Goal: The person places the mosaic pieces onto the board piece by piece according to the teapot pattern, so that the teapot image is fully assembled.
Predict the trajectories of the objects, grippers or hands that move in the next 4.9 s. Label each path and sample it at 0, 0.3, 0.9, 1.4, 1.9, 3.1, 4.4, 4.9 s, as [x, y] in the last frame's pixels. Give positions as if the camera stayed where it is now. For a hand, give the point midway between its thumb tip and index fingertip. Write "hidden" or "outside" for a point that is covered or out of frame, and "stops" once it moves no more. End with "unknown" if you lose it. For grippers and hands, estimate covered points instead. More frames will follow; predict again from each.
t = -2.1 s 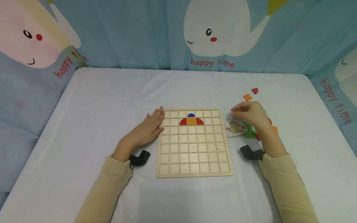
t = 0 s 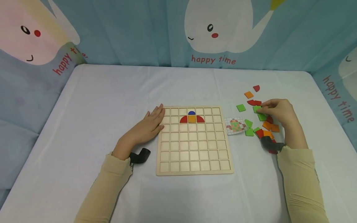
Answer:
green square tile: [257, 109] [257, 109] [259, 107] [254, 104] [242, 106] [205, 115] [185, 126] [186, 127]
right hand: [257, 107] [258, 108] [258, 106] [255, 104] [242, 106] [203, 114] [184, 125] [184, 126]

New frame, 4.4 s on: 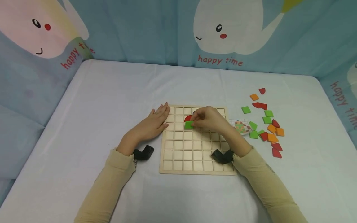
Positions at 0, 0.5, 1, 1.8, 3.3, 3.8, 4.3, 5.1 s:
right hand: [188, 125] [188, 125] [188, 126] [188, 125] [229, 115] [242, 112] [252, 111] [264, 111]

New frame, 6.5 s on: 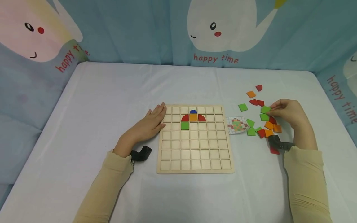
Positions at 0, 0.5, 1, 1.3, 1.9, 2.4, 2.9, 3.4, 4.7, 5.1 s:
green square tile: [266, 110] [267, 108] [266, 104] [262, 104] [253, 105] [249, 105] [239, 108] [219, 111] [195, 125] [195, 126]
right hand: [267, 110] [268, 107] [268, 103] [263, 103] [254, 103] [250, 104] [239, 108] [219, 111] [193, 124] [193, 124]

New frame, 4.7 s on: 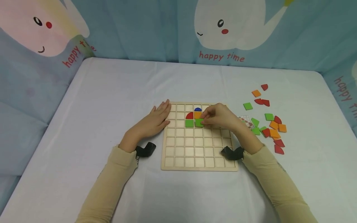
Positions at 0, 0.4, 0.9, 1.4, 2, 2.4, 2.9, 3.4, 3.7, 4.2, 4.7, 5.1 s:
green square tile: [269, 116] [269, 116] [269, 116] [269, 116] [269, 116] [269, 116] [269, 116] [269, 116] [269, 116] [270, 117] [269, 116] [261, 112]
right hand: [198, 122] [198, 122] [197, 122] [204, 119] [239, 111] [253, 111] [268, 109] [269, 111] [268, 114] [268, 117] [267, 115] [260, 112]

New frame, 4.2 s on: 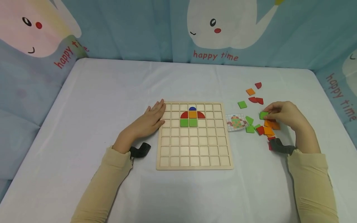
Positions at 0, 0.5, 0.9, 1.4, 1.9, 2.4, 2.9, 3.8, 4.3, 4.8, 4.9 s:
green square tile: [264, 115] [262, 115] [255, 111] [224, 112] [204, 121] stops
right hand: [262, 115] [261, 114] [254, 110] [223, 111] [203, 120] [200, 121] [195, 121] [235, 108] [249, 101] [261, 96] [260, 97]

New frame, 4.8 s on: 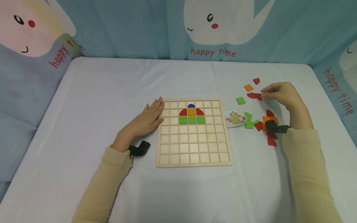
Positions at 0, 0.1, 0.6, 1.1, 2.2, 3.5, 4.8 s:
red mosaic tile: [258, 96] [258, 96] [257, 96] [257, 98] [258, 99] [245, 90] [211, 115]
right hand: [259, 92] [258, 93] [255, 97] [255, 98] [257, 101] [250, 87] [211, 114]

